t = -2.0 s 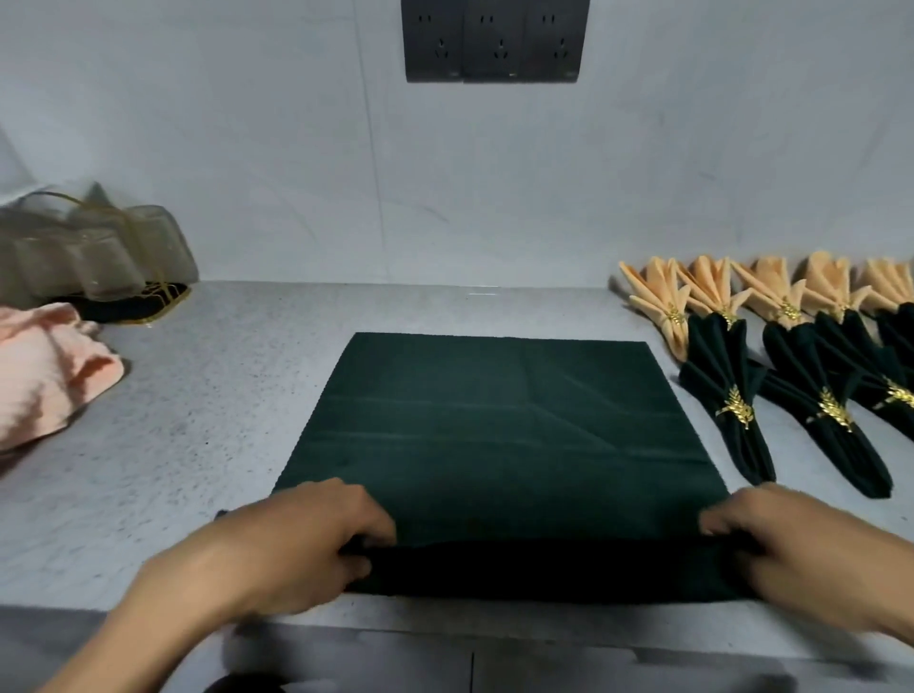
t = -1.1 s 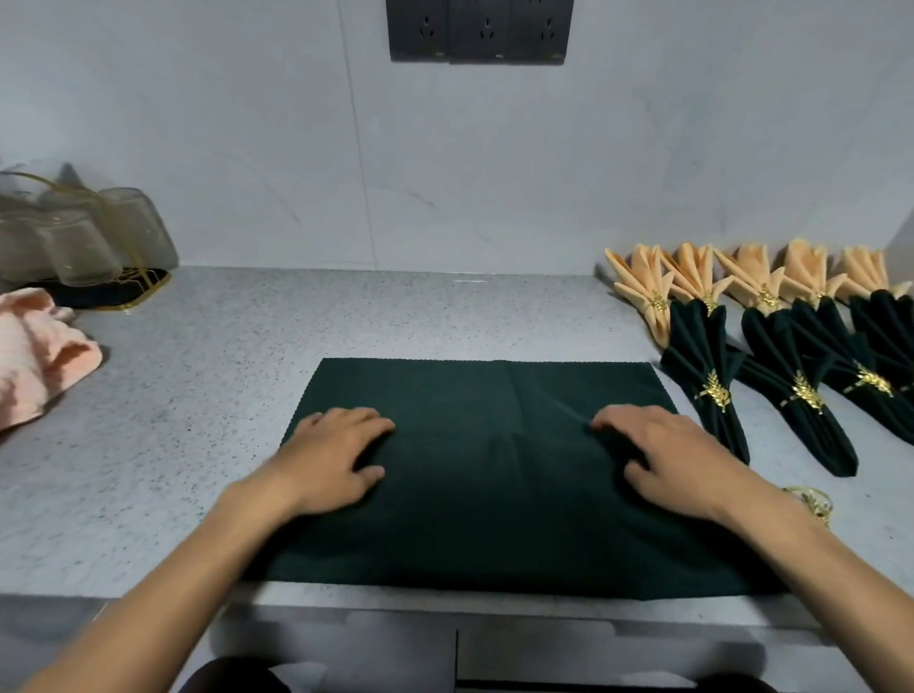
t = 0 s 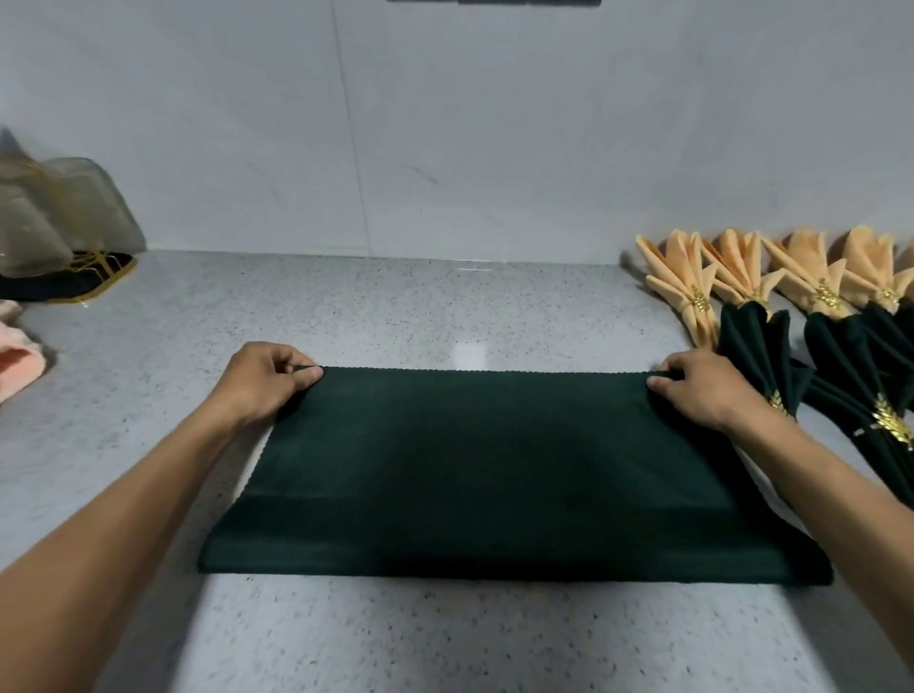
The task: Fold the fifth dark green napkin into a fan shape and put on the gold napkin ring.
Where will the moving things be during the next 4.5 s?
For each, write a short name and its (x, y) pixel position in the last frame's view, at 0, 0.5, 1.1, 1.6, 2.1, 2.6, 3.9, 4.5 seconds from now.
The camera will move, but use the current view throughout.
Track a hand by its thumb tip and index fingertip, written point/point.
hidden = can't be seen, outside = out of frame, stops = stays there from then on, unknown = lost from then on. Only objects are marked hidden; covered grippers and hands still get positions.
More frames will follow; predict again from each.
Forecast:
dark green cloth napkin: (500, 472) (500, 469) (506, 467) (507, 483) (467, 474) (469, 480) (481, 477) (489, 489)
left hand: (322, 372)/(321, 376) (317, 372)/(303, 385) (419, 497)/(409, 447) (373, 540)/(351, 475) (358, 543)/(335, 481) (391, 563)/(365, 475) (378, 557)/(360, 473) (347, 566)/(308, 485)
right hand: (648, 376)/(653, 376) (649, 378)/(657, 376) (661, 381)/(677, 361) (613, 554)/(622, 478) (695, 484)/(729, 461) (746, 496)/(774, 454) (395, 553)/(403, 484) (539, 474)/(553, 413)

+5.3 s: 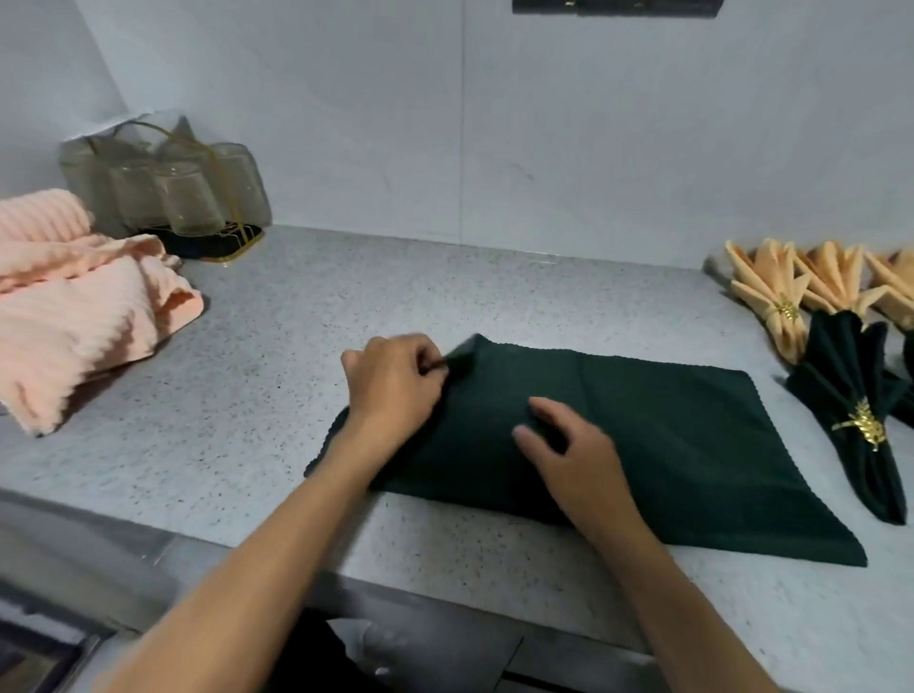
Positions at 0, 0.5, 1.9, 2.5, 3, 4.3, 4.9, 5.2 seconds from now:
dark green cloth napkin: (586, 443) (604, 453) (602, 454) (576, 448) (589, 450) (577, 459) (579, 461) (600, 478)
left hand: (444, 365)/(436, 372) (365, 482)/(367, 457) (485, 472)/(468, 404) (527, 483)/(507, 433) (570, 517)/(553, 451) (589, 532)/(595, 483) (598, 537)/(602, 488) (625, 557)/(639, 513)
right hand: (520, 422)/(526, 403) (529, 455)/(515, 448) (450, 421)/(465, 385) (700, 393)/(742, 376) (732, 402)/(754, 396) (630, 434)/(621, 443) (756, 518)/(769, 465) (623, 503)/(603, 493)

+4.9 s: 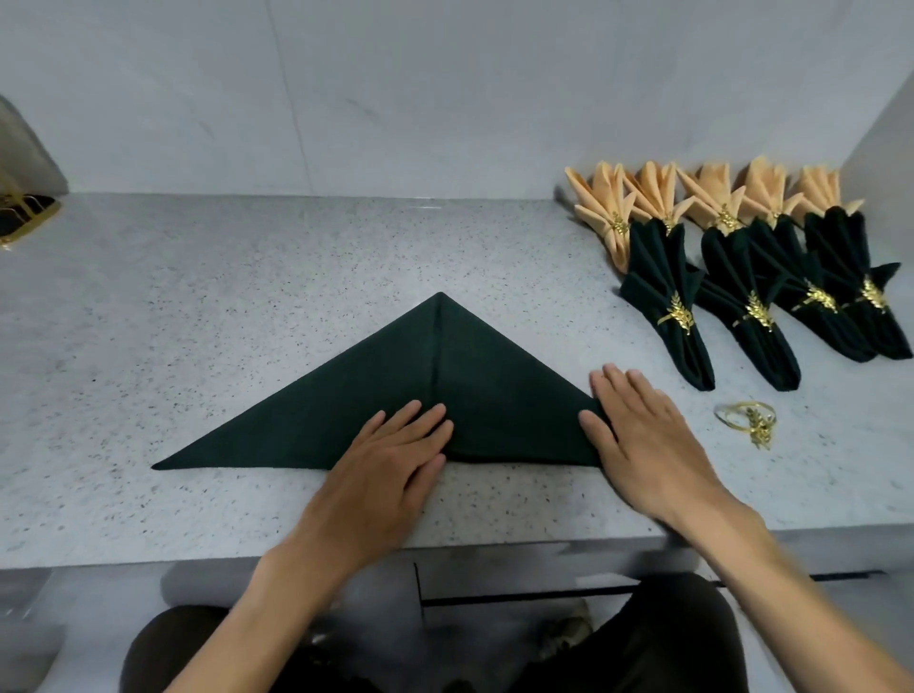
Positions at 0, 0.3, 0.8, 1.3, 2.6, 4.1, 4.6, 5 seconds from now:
dark green cloth napkin: (436, 393) (449, 404) (443, 406) (447, 405) (481, 386) (475, 395) (480, 393) (482, 391)
left hand: (448, 458)/(459, 414) (474, 469)/(490, 428) (296, 409)/(333, 409) (278, 437)/(326, 421) (369, 321)/(353, 360) (387, 349)/(367, 379) (397, 335)/(375, 364) (398, 343)/(389, 329)
right hand: (589, 410)/(599, 363) (471, 422)/(453, 416) (450, 444)/(434, 442) (455, 446)/(429, 446) (430, 414)/(452, 429) (413, 426)/(440, 435) (438, 432)/(438, 434) (447, 437)/(442, 436)

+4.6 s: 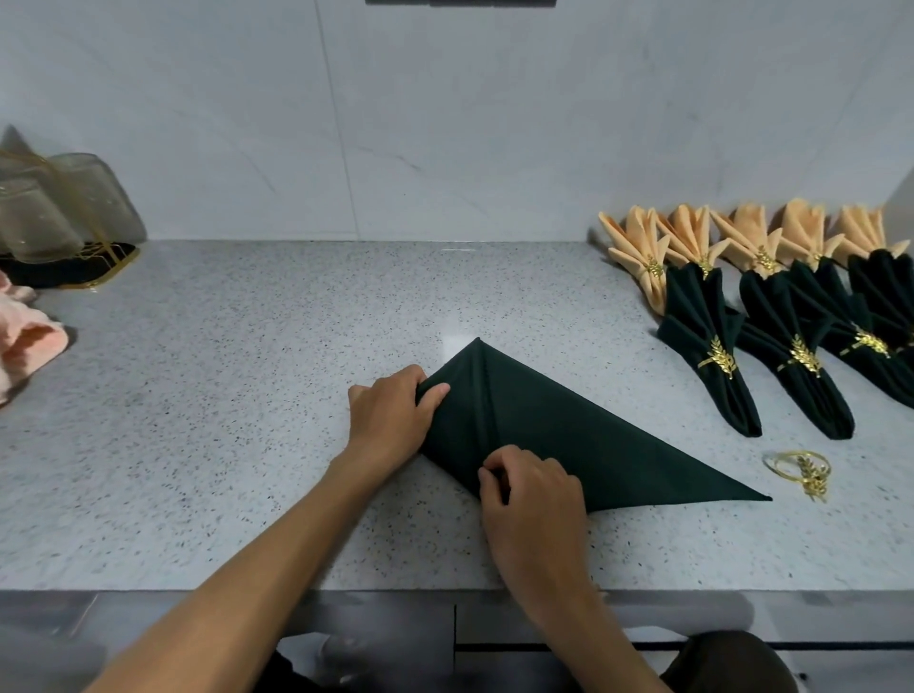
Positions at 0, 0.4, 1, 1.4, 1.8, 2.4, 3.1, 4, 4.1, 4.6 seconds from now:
dark green cloth napkin: (521, 433) (523, 431) (519, 430) (517, 442) (502, 444) (481, 391) (477, 397) (524, 435) (523, 435) (532, 426)
left hand: (441, 375)/(420, 402) (441, 382)/(432, 369) (485, 476)/(488, 465) (438, 462)/(444, 463) (425, 453)/(429, 455) (424, 434)/(428, 424) (436, 473)/(442, 485) (486, 472)/(475, 428) (487, 473)/(474, 435) (519, 413)/(504, 366)
right hand: (482, 471)/(481, 474) (490, 476)/(484, 475) (625, 462)/(638, 436) (663, 522)/(611, 497) (595, 576)/(570, 549) (523, 338)/(532, 341) (535, 334)/(530, 339) (558, 469)/(576, 456) (558, 472)/(577, 459) (549, 403)/(560, 375)

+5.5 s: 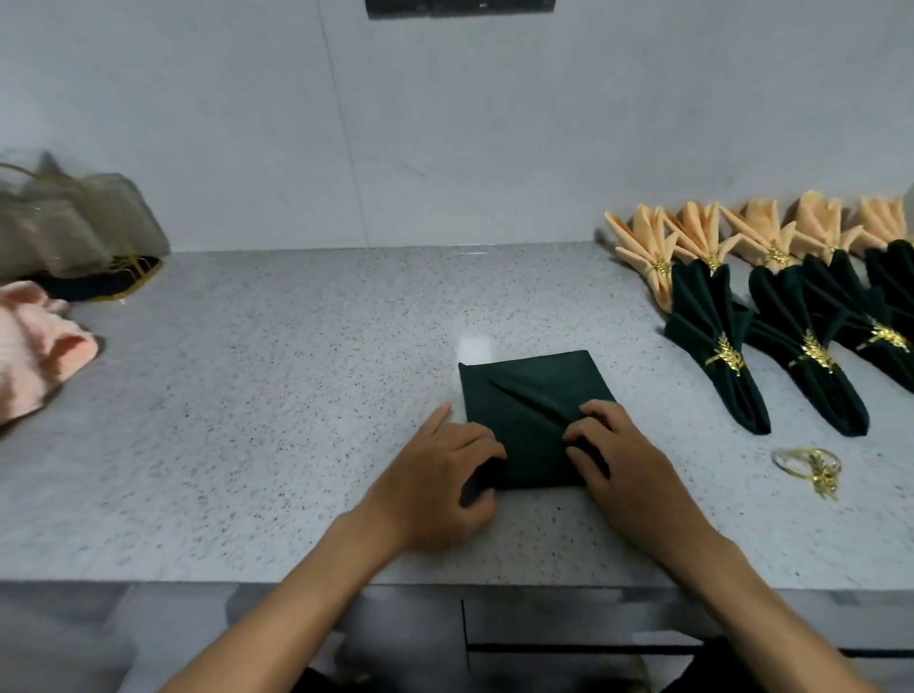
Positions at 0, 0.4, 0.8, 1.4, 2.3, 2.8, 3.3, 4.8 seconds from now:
dark green cloth napkin: (534, 419) (543, 403) (541, 401) (543, 467) (539, 451) (549, 445) (538, 458) (531, 565)
left hand: (492, 487)/(504, 455) (502, 419)/(496, 419) (507, 403)/(502, 406) (499, 430)/(503, 434) (532, 469)/(525, 442) (542, 456)/(546, 441) (523, 441)/(541, 428) (492, 573)/(505, 575)
right hand: (572, 450)/(562, 433) (565, 443)/(566, 449) (589, 440)/(580, 442) (481, 514)/(459, 489) (557, 446)/(554, 430) (574, 437)/(588, 439) (580, 505)/(571, 493) (585, 573)/(576, 565)

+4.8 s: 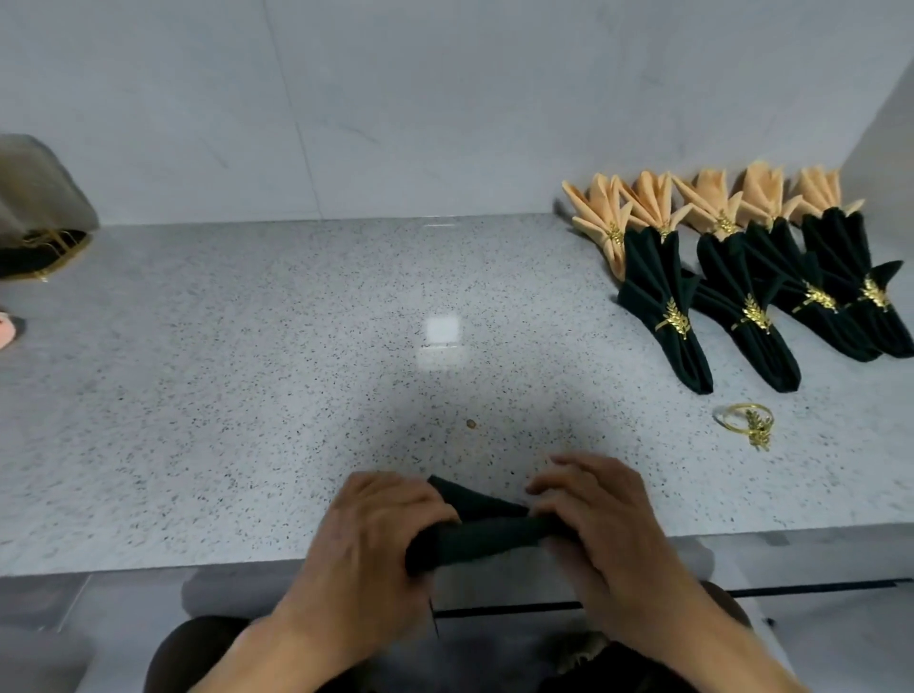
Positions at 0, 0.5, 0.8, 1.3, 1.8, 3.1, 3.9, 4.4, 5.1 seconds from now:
dark green cloth napkin: (483, 526) (477, 418) (471, 416) (504, 444) (483, 463) (509, 416) (534, 489) (555, 422) (521, 419)
gold napkin ring: (747, 421) (747, 421) (747, 421) (747, 421) (747, 421) (747, 421) (747, 421) (747, 421) (655, 414)
left hand: (443, 535)/(457, 537) (468, 423)/(468, 418) (457, 399)/(448, 345) (483, 452)/(491, 394) (491, 526)/(486, 489) (474, 426)/(497, 392) (489, 511)/(494, 482) (538, 407)/(538, 402) (498, 408)/(504, 404)
right hand: (536, 530)/(528, 523) (506, 391)/(500, 362) (490, 403)/(494, 364) (541, 466)/(520, 425) (560, 488)/(535, 462) (558, 434)/(552, 425) (588, 478)/(569, 465) (808, 395)/(812, 406) (652, 374)/(665, 412)

